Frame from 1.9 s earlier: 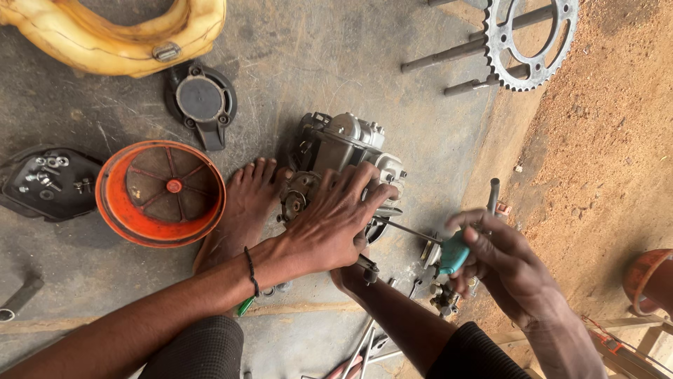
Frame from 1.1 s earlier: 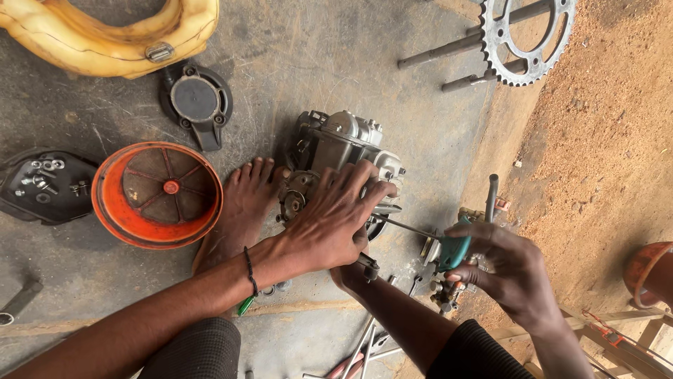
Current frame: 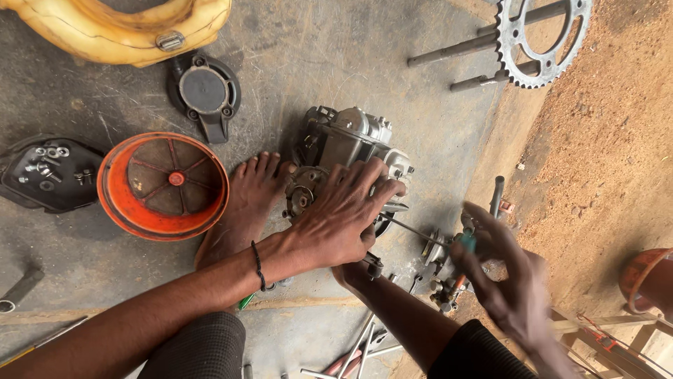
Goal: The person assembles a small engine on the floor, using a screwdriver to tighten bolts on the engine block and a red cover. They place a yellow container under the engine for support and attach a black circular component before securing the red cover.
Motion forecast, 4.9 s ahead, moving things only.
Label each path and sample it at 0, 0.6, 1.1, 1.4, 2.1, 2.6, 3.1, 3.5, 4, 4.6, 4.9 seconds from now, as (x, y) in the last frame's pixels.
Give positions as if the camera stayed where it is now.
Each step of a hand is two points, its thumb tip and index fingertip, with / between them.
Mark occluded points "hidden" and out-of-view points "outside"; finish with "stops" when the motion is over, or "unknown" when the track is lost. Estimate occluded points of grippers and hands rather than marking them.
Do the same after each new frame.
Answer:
teal T-handle screwdriver: (448, 245) (445, 246) (447, 244) (440, 249) (438, 253) (442, 246) (441, 242) (437, 243) (431, 243) (419, 240) (421, 244)
left hand: (362, 232)/(394, 189) (364, 233)/(395, 190) (364, 236)/(396, 191) (359, 238)/(393, 191) (364, 231)/(403, 170) (364, 271)/(402, 161) (360, 264)/(396, 161) (343, 247)/(400, 173) (353, 250)/(396, 168) (350, 252)/(396, 172) (349, 247)/(394, 175)
right hand: (457, 252)/(461, 210) (475, 228)/(460, 206) (449, 267)/(453, 237) (466, 240)/(447, 236) (466, 249)/(442, 235) (445, 271)/(457, 230) (447, 282)/(445, 234) (434, 271)/(442, 238) (436, 259)/(422, 228) (475, 239)/(412, 245) (418, 248)/(434, 237)

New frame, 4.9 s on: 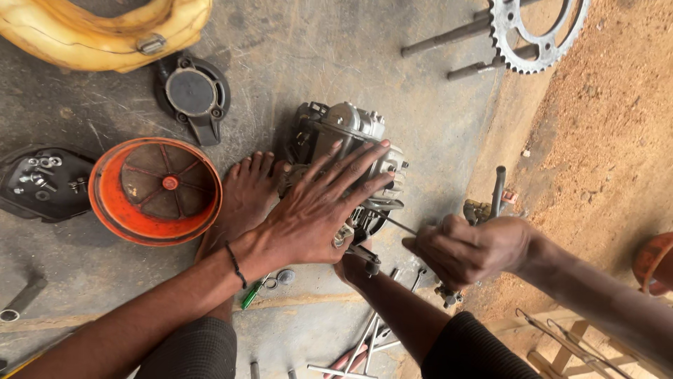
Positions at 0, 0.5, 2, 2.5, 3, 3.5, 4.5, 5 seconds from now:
small metal engine: (343, 168) (348, 172) (350, 173) (347, 171) (348, 183) (353, 171) stops
teal T-handle screwdriver: (423, 238) (425, 239) (423, 239) (422, 238) (430, 260) (485, 245) (482, 194) (475, 190)
left hand: (349, 243)/(391, 168) (354, 231)/(393, 171) (351, 232)/(391, 174) (352, 229)/(389, 173) (375, 244)/(394, 168) (353, 226)/(395, 172) (356, 232)/(388, 165) (356, 235)/(388, 166)
right hand: (420, 242)/(436, 230) (421, 219)/(431, 231) (424, 233)/(416, 229) (421, 222)/(428, 245) (427, 234)/(430, 253) (497, 232)/(496, 263) (489, 187)/(494, 212) (471, 182)/(493, 209)

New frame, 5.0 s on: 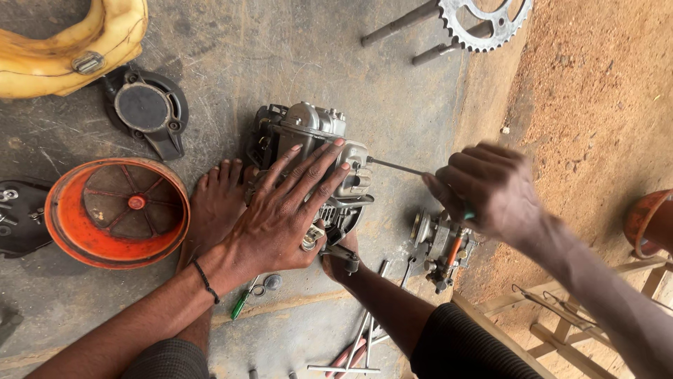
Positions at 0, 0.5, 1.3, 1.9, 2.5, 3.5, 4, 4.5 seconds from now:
small metal engine: (311, 172) (307, 171) (303, 184) (322, 189) (313, 179) (312, 178) (312, 180) (334, 174)
teal T-handle screwdriver: (436, 179) (441, 178) (443, 183) (409, 171) (412, 164) stops
left hand: (325, 236)/(344, 165) (328, 230)/(350, 172) (338, 248)/(345, 182) (320, 242)/(331, 175) (288, 230)/(272, 171) (287, 231)/(270, 170) (288, 233)/(272, 169) (302, 258)/(318, 172)
right hand: (434, 170)/(460, 195) (446, 147)/(445, 190) (398, 185)/(410, 193) (391, 189)/(413, 158) (365, 210)/(345, 165) (397, 247)/(366, 214) (377, 244)/(365, 233) (355, 252)/(371, 176)

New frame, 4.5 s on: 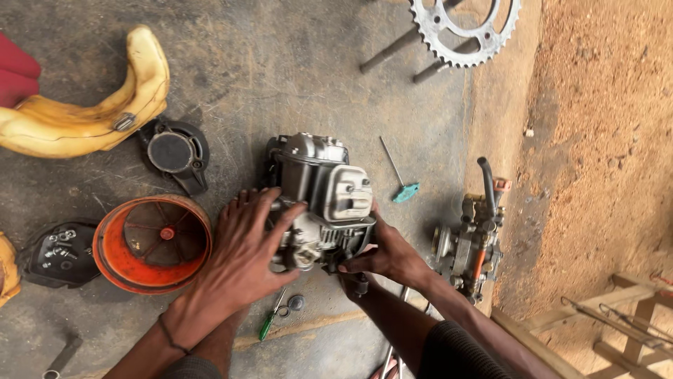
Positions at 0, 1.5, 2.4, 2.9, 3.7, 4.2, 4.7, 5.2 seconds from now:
small metal engine: (321, 200) (327, 134) (335, 146) (330, 147) stops
curved yellow plastic tank: (89, 126) (89, 126) (89, 126) (89, 126) (219, 232) (326, 245) (324, 234) (322, 229)
left hand: (295, 278)/(301, 199) (351, 202)/(367, 139) (341, 226)/(361, 170) (171, 186)/(120, 153) (208, 257)/(185, 192) (295, 281)/(281, 195) (295, 255)/(276, 172) (294, 245)/(279, 169)
right hand: (344, 272)/(362, 200) (372, 227)/(367, 207) (376, 226)/(381, 212) (387, 227)/(387, 210) (376, 296)/(372, 250) (378, 252)/(379, 216) (380, 226)/(378, 213) (381, 217)/(367, 213)

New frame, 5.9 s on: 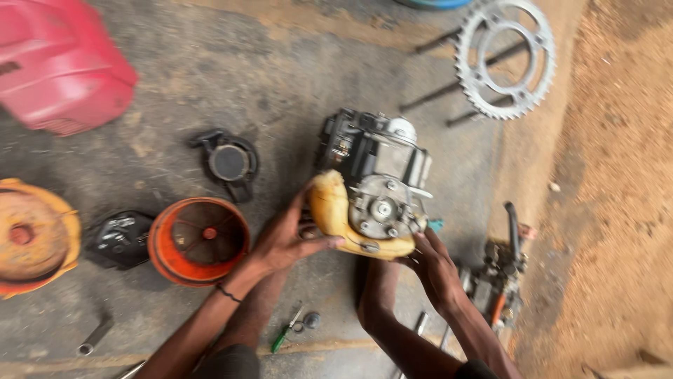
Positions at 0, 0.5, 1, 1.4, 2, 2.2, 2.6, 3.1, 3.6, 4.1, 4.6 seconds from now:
teal T-handle screwdriver: (433, 223) (433, 223) (433, 223) (433, 223) (433, 223) (433, 223) (433, 223) (433, 223) (433, 223) (425, 221) (479, 226)
black round recoil starter cover: (230, 163) (230, 163) (238, 153) (245, 142) (399, 216) (396, 216) (397, 215) (394, 212) stops
left hand: (339, 245)/(316, 176) (314, 247)/(295, 167) (262, 181)/(232, 124) (281, 189)/(252, 99) (360, 238)/(409, 182) (358, 232)/(405, 181) (355, 224)/(401, 180) (348, 224)/(387, 176) (343, 219)/(379, 183) (370, 245)/(393, 199) (366, 245)/(390, 207)
right hand: (419, 233)/(406, 223) (436, 234)/(422, 227) (447, 237)/(446, 221) (449, 236)/(451, 219) (406, 244)/(427, 196) (404, 245)/(423, 196) (403, 244)/(422, 194) (400, 239)/(418, 193) (420, 228)/(421, 201) (421, 232)/(425, 205) (486, 232)/(488, 215)

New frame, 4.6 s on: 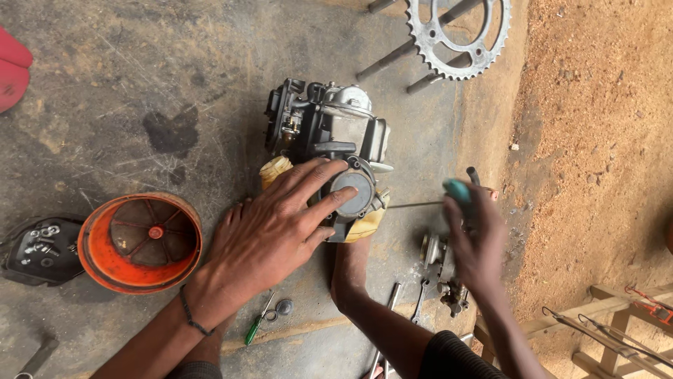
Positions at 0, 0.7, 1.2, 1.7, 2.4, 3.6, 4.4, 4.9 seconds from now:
teal T-handle screwdriver: (442, 200) (407, 234) (396, 234) (369, 240) (370, 248) (372, 250) (380, 241) (355, 238)
left hand: (325, 232)/(347, 190) (315, 222)/(340, 191) (313, 221)/(340, 192) (312, 220)/(338, 192) (318, 219)/(339, 192) (344, 242)/(353, 230) (355, 241)/(352, 229) (344, 251)/(362, 233)
right hand: (449, 206)/(450, 188) (406, 237)/(417, 219) (394, 235)/(400, 215) (389, 257)/(359, 225) (378, 256)/(342, 238) (413, 243)/(390, 221) (374, 280)/(398, 291) (381, 285)/(363, 236)

